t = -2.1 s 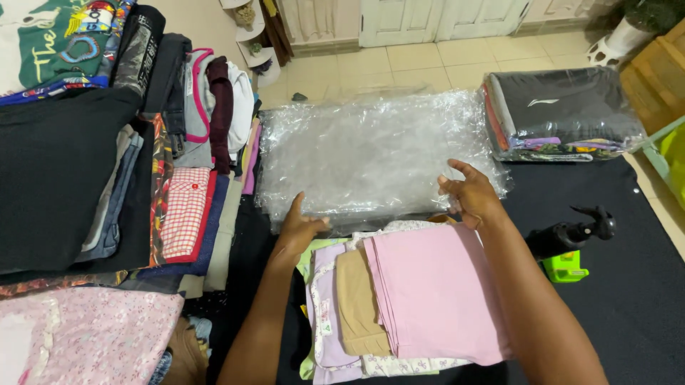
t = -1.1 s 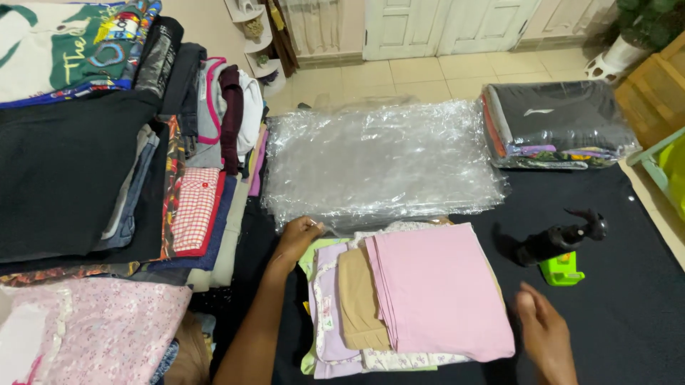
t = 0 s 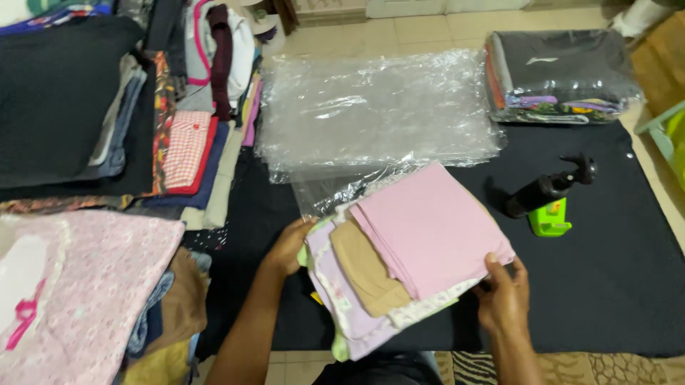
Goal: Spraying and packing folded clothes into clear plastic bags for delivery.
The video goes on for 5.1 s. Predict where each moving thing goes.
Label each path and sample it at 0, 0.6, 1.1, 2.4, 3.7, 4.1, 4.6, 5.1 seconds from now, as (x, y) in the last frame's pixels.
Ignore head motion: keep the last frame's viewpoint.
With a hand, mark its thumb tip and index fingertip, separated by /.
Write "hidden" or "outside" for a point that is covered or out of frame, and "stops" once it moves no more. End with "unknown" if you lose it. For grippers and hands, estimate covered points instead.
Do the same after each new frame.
stack of folded clothes with pink top: (405, 257) (435, 283) (435, 286) (461, 292) (445, 277) stops
clear plastic bag: (369, 155) (332, 185) (344, 151) (346, 157) (383, 117) (434, 96) (366, 102) (370, 129)
left hand: (316, 221)/(324, 223) (335, 284)/(342, 283) (349, 225)/(355, 223) (318, 225)/(326, 222) (341, 124)/(340, 135) (343, 128)/(344, 123) (326, 190)/(312, 188) (387, 171)/(396, 158)
right hand: (490, 258)/(504, 250) (519, 232)/(498, 230) (505, 260)/(509, 256) (485, 210)/(504, 189) (446, 119)/(448, 122) (551, 81)/(554, 85) (440, 157)/(453, 158) (429, 156)/(439, 159)

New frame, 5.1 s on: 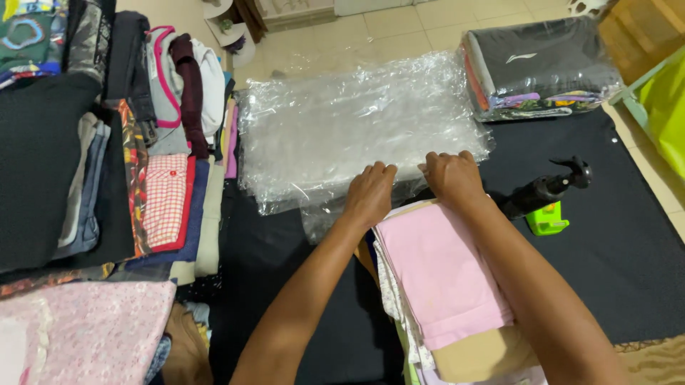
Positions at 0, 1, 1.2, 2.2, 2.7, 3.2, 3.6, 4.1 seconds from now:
stack of folded clothes with pink top: (452, 299) (461, 290) (460, 289) (424, 293) (423, 288) stops
clear plastic bag: (359, 144) (363, 142) (360, 140) (366, 137) (367, 134) (366, 130) (371, 135) (366, 135)
left hand: (382, 188)/(390, 173) (389, 175)/(386, 178) (384, 174)/(381, 177) (411, 188)/(400, 193) (401, 193)/(397, 196) (406, 190)/(400, 193) (413, 203)/(412, 201) (414, 205)/(402, 206)
right hand: (424, 168)/(434, 170) (479, 210)/(470, 219) (477, 208)/(465, 223) (421, 237)/(423, 201) (420, 229)/(423, 195) (419, 217)/(420, 203) (416, 217)/(422, 206) (431, 217)/(429, 215)

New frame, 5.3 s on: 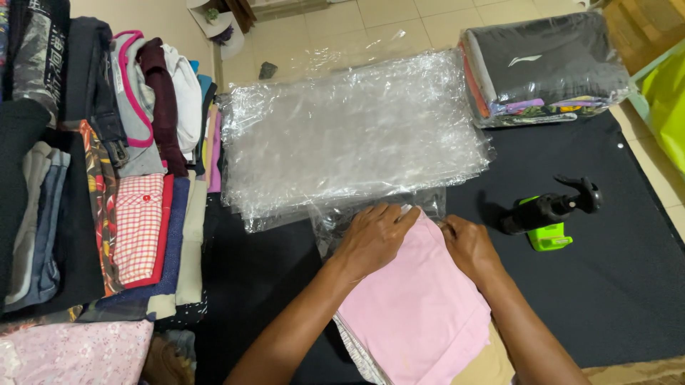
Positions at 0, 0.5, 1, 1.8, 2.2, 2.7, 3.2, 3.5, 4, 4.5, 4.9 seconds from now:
stack of folded clothes with pink top: (420, 314) (417, 311) (417, 311) (417, 311) (417, 311) (424, 293) (429, 293) (411, 297) (414, 297) (416, 306) (419, 313)
clear plastic bag: (366, 148) (373, 143) (372, 150) (363, 162) (355, 167) (365, 146) (368, 140) (367, 140) (353, 148) (349, 156) (349, 156)
left hand: (397, 227)/(413, 209) (338, 234)/(332, 213) (324, 245)/(320, 254) (321, 271)/(337, 264) (319, 294)/(329, 279) (330, 256)/(343, 245) (333, 236)/(345, 229) (329, 238)/(343, 233) (328, 255)/(337, 245) (341, 274)/(344, 261) (344, 281)/(345, 282)
right hand: (445, 228)/(445, 229) (448, 231)/(447, 234) (445, 230)/(444, 234) (439, 233)/(435, 241) (442, 232)/(438, 240) (450, 217)/(450, 228) (373, 259)/(381, 220) (344, 280)/(343, 244) (346, 267)/(345, 231) (346, 265)/(347, 228) (357, 278)/(368, 228)

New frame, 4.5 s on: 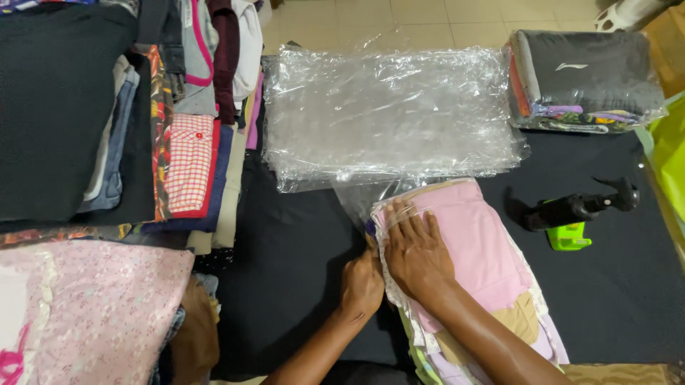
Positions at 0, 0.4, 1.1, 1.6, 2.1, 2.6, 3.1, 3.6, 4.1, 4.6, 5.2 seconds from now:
stack of folded clothes with pink top: (462, 283) (466, 290) (467, 299) (448, 295) (456, 293) (449, 286) (458, 290) (462, 294) (447, 289) (446, 292) (441, 287)
clear plastic bag: (401, 139) (402, 138) (402, 154) (406, 147) (407, 147) (402, 149) (417, 157) (418, 166) (405, 163) (404, 169) (400, 170)
left hand: (376, 251)/(378, 240) (379, 258)/(378, 259) (350, 246)/(359, 235) (365, 232)/(350, 223) (363, 234)/(359, 222) (365, 254)/(344, 226) (366, 249)/(366, 247) (378, 286)/(378, 295) (341, 243)/(349, 232) (355, 249)/(369, 245) (363, 280)/(362, 262)
right hand: (387, 241)/(393, 206) (398, 254)/(414, 208) (500, 218)/(494, 203) (470, 212)/(461, 214) (479, 220)/(479, 209) (480, 219)/(477, 212) (486, 237)/(486, 231) (490, 245)/(489, 241) (477, 225)/(465, 220) (480, 225)/(453, 235) (474, 241)/(466, 231)

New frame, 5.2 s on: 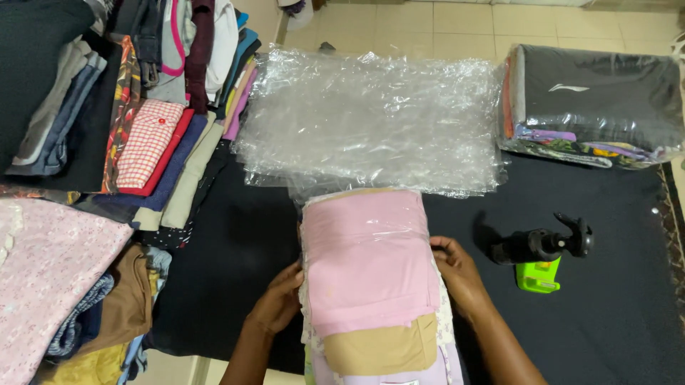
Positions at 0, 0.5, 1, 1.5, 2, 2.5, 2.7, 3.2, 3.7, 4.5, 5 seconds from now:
clear plastic bag: (362, 171) (363, 168) (365, 178) (367, 185) (367, 184) (369, 185) (364, 187) (375, 200) (370, 205) (368, 194) (367, 206)
left hand: (303, 272)/(314, 256) (309, 257)/(289, 234) (308, 288)/(307, 281) (305, 280)/(310, 269) (343, 274)/(341, 263) (340, 278)/(346, 264) (339, 280)/(344, 267) (343, 301)/(350, 292) (344, 307)/(343, 306) (306, 246)/(324, 238) (308, 271)/(325, 272)
right hand: (429, 254)/(425, 243) (440, 244)/(435, 238) (442, 269)/(439, 263) (400, 299)/(395, 265) (386, 303)/(389, 273) (371, 267)/(383, 251) (373, 253)/(385, 248) (427, 271)/(432, 266) (428, 275)/(431, 272) (439, 242)/(421, 238) (437, 271)/(421, 271)

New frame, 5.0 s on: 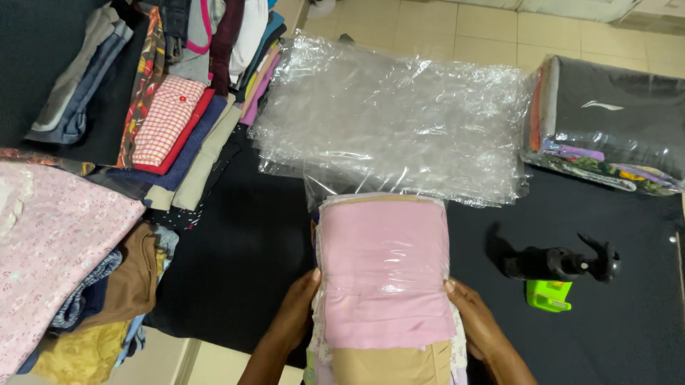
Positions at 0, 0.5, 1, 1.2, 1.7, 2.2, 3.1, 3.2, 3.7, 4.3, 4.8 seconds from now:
clear plastic bag: (382, 209) (382, 205) (385, 202) (387, 202) (379, 213) (380, 215) (382, 225) stops
left hand: (318, 270)/(333, 271) (327, 287)/(325, 259) (318, 265)/(315, 264) (317, 260)/(315, 260) (318, 292)/(309, 268) (313, 301)/(310, 270) (313, 321)/(316, 310) (317, 322)/(319, 310) (319, 327)/(322, 318) (317, 320)/(319, 313) (316, 322)/(318, 317)
right hand: (448, 282)/(430, 279) (446, 289)/(438, 267) (445, 289)/(439, 265) (445, 291)/(442, 267) (440, 294)/(443, 268) (458, 284)/(453, 275) (334, 355)/(337, 310) (335, 358)/(343, 307) (377, 368)/(403, 319) (426, 303)/(437, 284) (441, 290)/(454, 283)

